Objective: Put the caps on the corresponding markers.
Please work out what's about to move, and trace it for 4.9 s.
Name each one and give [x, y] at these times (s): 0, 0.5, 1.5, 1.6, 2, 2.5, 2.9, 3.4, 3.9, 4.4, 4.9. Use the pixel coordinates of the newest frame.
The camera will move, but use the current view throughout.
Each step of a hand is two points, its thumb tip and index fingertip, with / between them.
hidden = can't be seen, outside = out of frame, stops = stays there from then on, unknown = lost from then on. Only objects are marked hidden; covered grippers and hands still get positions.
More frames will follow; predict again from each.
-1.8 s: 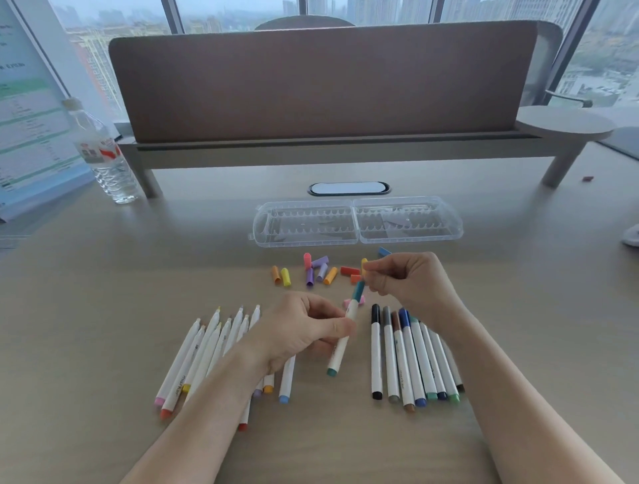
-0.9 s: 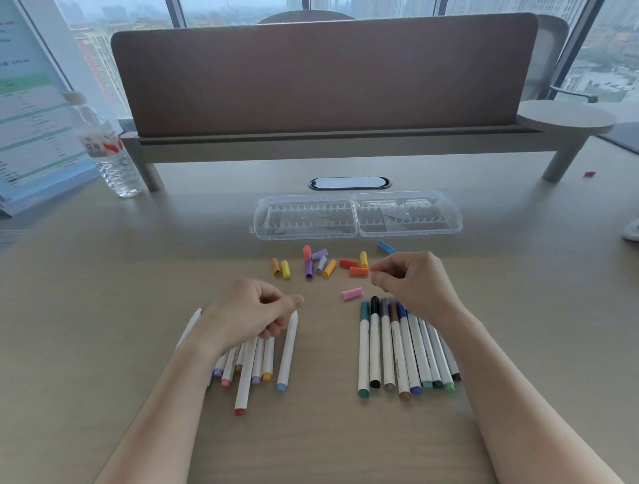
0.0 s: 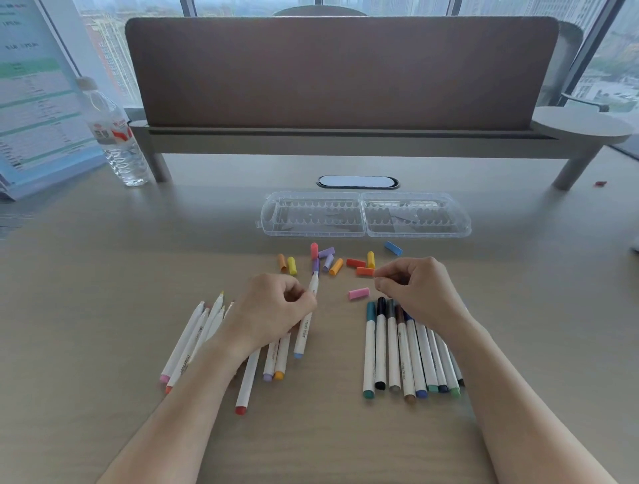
white marker with light blue end: [306, 316] [316, 290] [330, 297] [329, 299] [332, 305] [329, 306] [326, 324] [349, 343] stops
light blue cap: [393, 248] [393, 248] [382, 261] [381, 261] [370, 262] [363, 275] [352, 288] [356, 304] stops
white marker with orange end: [284, 349] [284, 349] [284, 349] [284, 349] [284, 349] [284, 349] [284, 349] [284, 349] [290, 348] [286, 301] [279, 290]
left hand: [311, 294]/[307, 312] [317, 285]/[323, 285] [328, 293]/[335, 289] [329, 294]/[337, 290] [332, 296]/[342, 293] [334, 298]/[344, 291] [336, 312]/[335, 313] [317, 285]/[305, 301] [301, 325]/[270, 335] [293, 289]/[280, 308] [293, 285]/[302, 295]
right hand: [378, 279]/[375, 275] [408, 248]/[404, 244] [388, 258]/[379, 257] [387, 256]/[381, 258] [381, 260]/[377, 257] [373, 267]/[370, 277] [371, 263]/[370, 271] [366, 278]/[366, 280] [363, 288]/[365, 285] [368, 281]/[367, 278] [331, 270]/[327, 263]

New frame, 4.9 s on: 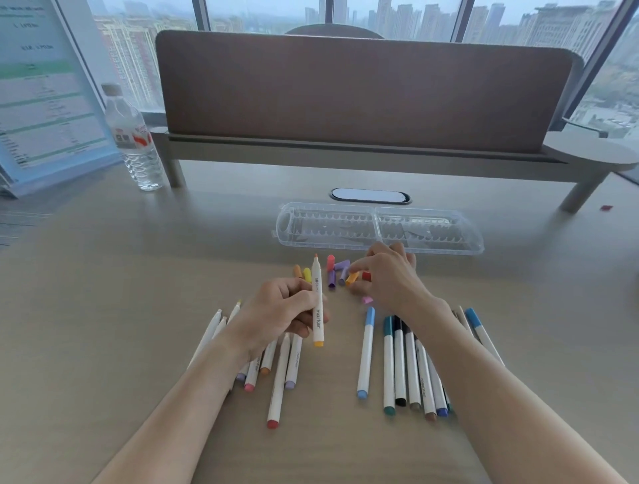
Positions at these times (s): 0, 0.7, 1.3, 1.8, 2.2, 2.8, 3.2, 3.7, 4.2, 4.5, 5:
white marker with orange end: [318, 302] [321, 292] [340, 312] [345, 317] [342, 310] [356, 363] stops
orange cap: [352, 278] [370, 301] [383, 287] [374, 300] [369, 291] [371, 324] stops
white marker with lavender end: [295, 356] [295, 356] [295, 356] [295, 356] [295, 356] [295, 356] [295, 356] [337, 355] [315, 300] [307, 298] [297, 289]
left hand: [315, 297]/[325, 307] [321, 289]/[324, 295] [336, 313]/[353, 316] [345, 315]/[358, 314] [345, 306]/[348, 315] [361, 327]/[357, 332] [318, 335]/[301, 339] [331, 329]/[307, 341] [307, 295]/[312, 305] [307, 298]/[315, 302] [300, 290]/[309, 294]
right hand: [349, 283]/[344, 276] [380, 301]/[368, 296] [397, 280]/[389, 278] [384, 293]/[379, 289] [387, 285]/[386, 282] [402, 282]/[403, 285] [393, 290]/[395, 293] [406, 289]/[407, 292] [377, 281]/[375, 278] [363, 275]/[360, 264] [363, 257]/[352, 251]

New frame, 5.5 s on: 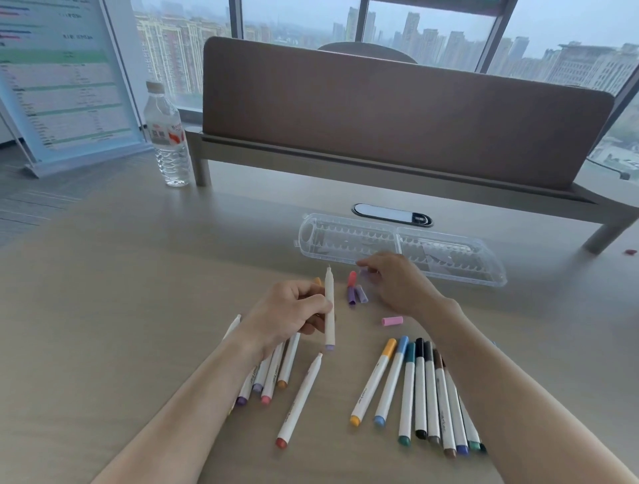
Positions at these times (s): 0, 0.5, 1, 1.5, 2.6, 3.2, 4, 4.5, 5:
white marker with lavender end: [329, 308] [364, 328] [361, 345] [359, 335] [379, 394] stops
lavender cap: [374, 302] [387, 327] [400, 310] [387, 319] [385, 349] stops
white marker with red end: [301, 400] [301, 400] [301, 400] [301, 400] [303, 404] [322, 327] [328, 309] [330, 323] [339, 344]
left hand: [326, 307]/[331, 309] [354, 326]/[358, 322] [352, 337]/[375, 336] [365, 328]/[377, 330] [333, 356]/[308, 369] [323, 302]/[314, 323] [325, 307]/[331, 301] [331, 321]/[331, 317] [338, 337]/[351, 343]
right hand: [370, 270]/[358, 264] [394, 317]/[383, 320] [412, 305]/[406, 303] [397, 317]/[395, 317] [400, 318]/[398, 316] [413, 318]/[412, 317] [391, 296]/[396, 291] [400, 288]/[392, 280] [399, 305]/[398, 300]

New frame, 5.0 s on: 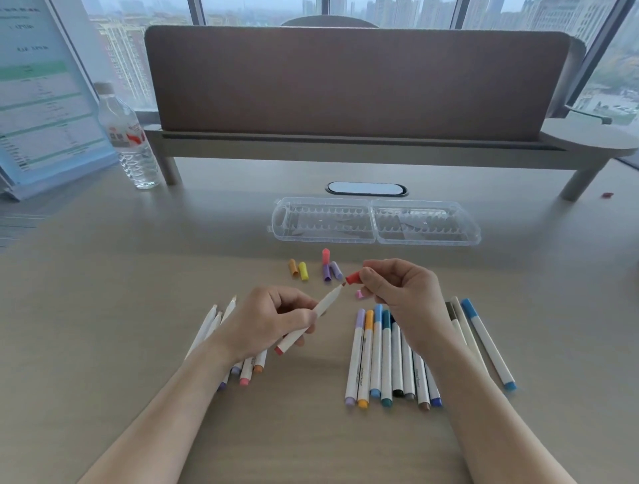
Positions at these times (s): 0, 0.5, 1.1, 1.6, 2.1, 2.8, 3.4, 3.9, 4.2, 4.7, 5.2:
white marker with red end: [310, 319] [319, 310] [332, 358] [345, 364] stops
red cap: [353, 278] [347, 288] [352, 318] stops
white marker with tan end: [261, 360] [261, 360] [261, 360] [261, 360] [285, 323] [254, 295] [265, 293] [306, 310] [306, 310] [308, 318] [318, 340]
tan cap: [294, 267] [294, 267] [294, 267] [294, 267] [294, 267] [294, 269] [323, 257] [355, 273] [349, 276] [340, 285] [335, 303]
left hand: [309, 313]/[321, 317] [320, 305]/[330, 305] [350, 323]/[336, 320] [275, 292]/[260, 309] [289, 304]/[265, 318] [267, 295]/[272, 298] [282, 291]/[282, 298] [306, 306]/[316, 314] [306, 306]/[317, 315] [316, 309]/[323, 314] [335, 341]/[319, 334]
right hand: [365, 273]/[364, 269] [351, 280]/[352, 281] [384, 261]/[382, 264] [366, 287]/[366, 288] [377, 283]/[375, 284] [299, 262]/[303, 266] [323, 247]/[322, 249] [366, 265]/[361, 267] [357, 270]/[356, 271] [346, 275]/[348, 284] [373, 263]/[372, 266]

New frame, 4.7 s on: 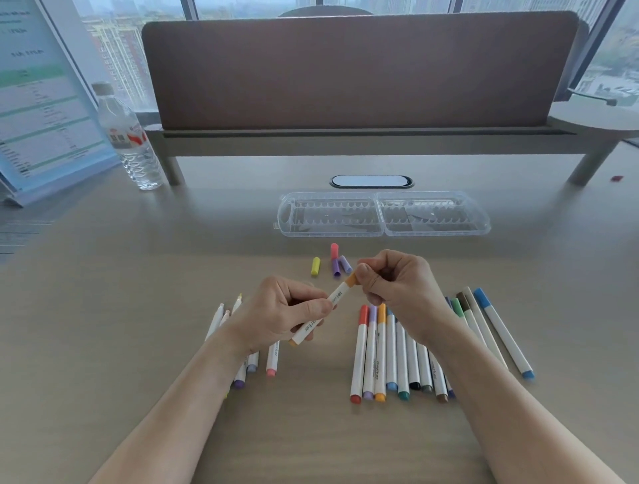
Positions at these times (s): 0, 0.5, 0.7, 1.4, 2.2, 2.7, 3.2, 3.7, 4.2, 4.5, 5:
white marker with tan end: [321, 313] [331, 335] [349, 352] stops
tan cap: [351, 279] [346, 297] [354, 310] stops
white marker with coral pink end: [274, 356] [274, 356] [274, 356] [280, 343] [325, 296] [313, 287] [310, 280] [300, 277] [293, 272] [292, 276] [315, 302]
coral pink cap: [334, 250] [334, 250] [334, 250] [334, 250] [334, 250] [334, 250] [334, 250] [334, 250] [334, 250] [335, 249] [378, 263]
left hand: [329, 304]/[336, 309] [349, 336]/[332, 329] [338, 317]/[327, 324] [288, 322]/[256, 334] [321, 296]/[327, 296] [309, 286]/[319, 285] [313, 278]/[313, 282] [300, 275]/[309, 278] [294, 271]/[301, 271] [294, 274]/[303, 272] [317, 298]/[333, 302]
right hand: [358, 269]/[360, 278] [384, 256]/[383, 259] [388, 258]/[387, 263] [382, 271]/[383, 275] [408, 264]/[406, 260] [401, 267]/[396, 260] [386, 268]/[380, 262] [386, 263]/[375, 257] [337, 249]/[340, 236] [342, 238]/[338, 245] [390, 263]/[375, 255]

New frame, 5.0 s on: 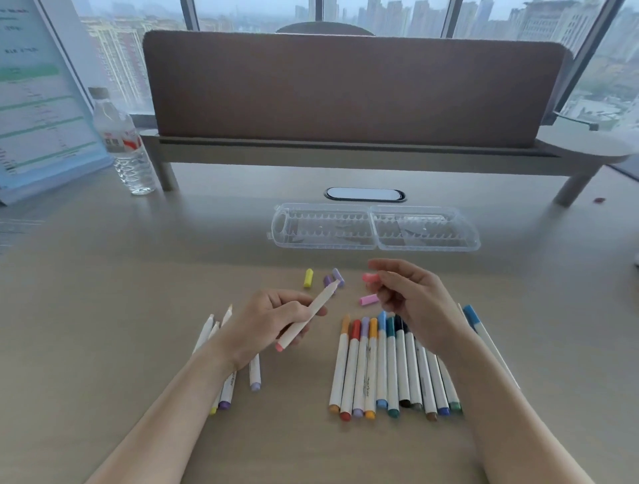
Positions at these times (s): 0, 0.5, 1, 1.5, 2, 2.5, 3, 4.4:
white marker with coral pink end: [308, 315] [309, 315] [314, 318] [318, 322] [319, 313] [318, 337] [325, 371] [325, 371]
coral pink cap: [371, 277] [376, 273] [375, 271] [363, 277] [348, 289] [335, 293] [334, 327] [334, 327]
white marker with periwinkle end: [255, 371] [255, 371] [255, 371] [255, 371] [255, 371] [255, 371] [255, 371] [292, 302]
periwinkle cap: [338, 276] [338, 276] [338, 276] [338, 276] [338, 276] [338, 276] [338, 276] [363, 265]
left hand: [310, 311]/[326, 315] [308, 310]/[326, 313] [318, 313]/[331, 314] [317, 317]/[335, 318] [318, 307]/[334, 313] [331, 322]/[324, 336] [269, 294]/[256, 314] [292, 305]/[301, 310]
right hand: [383, 277]/[369, 270] [376, 283]/[360, 266] [375, 277]/[364, 259] [368, 272]/[365, 271] [359, 281]/[355, 286] [362, 279]/[361, 283] [359, 292]/[360, 298] [353, 265]/[338, 260]

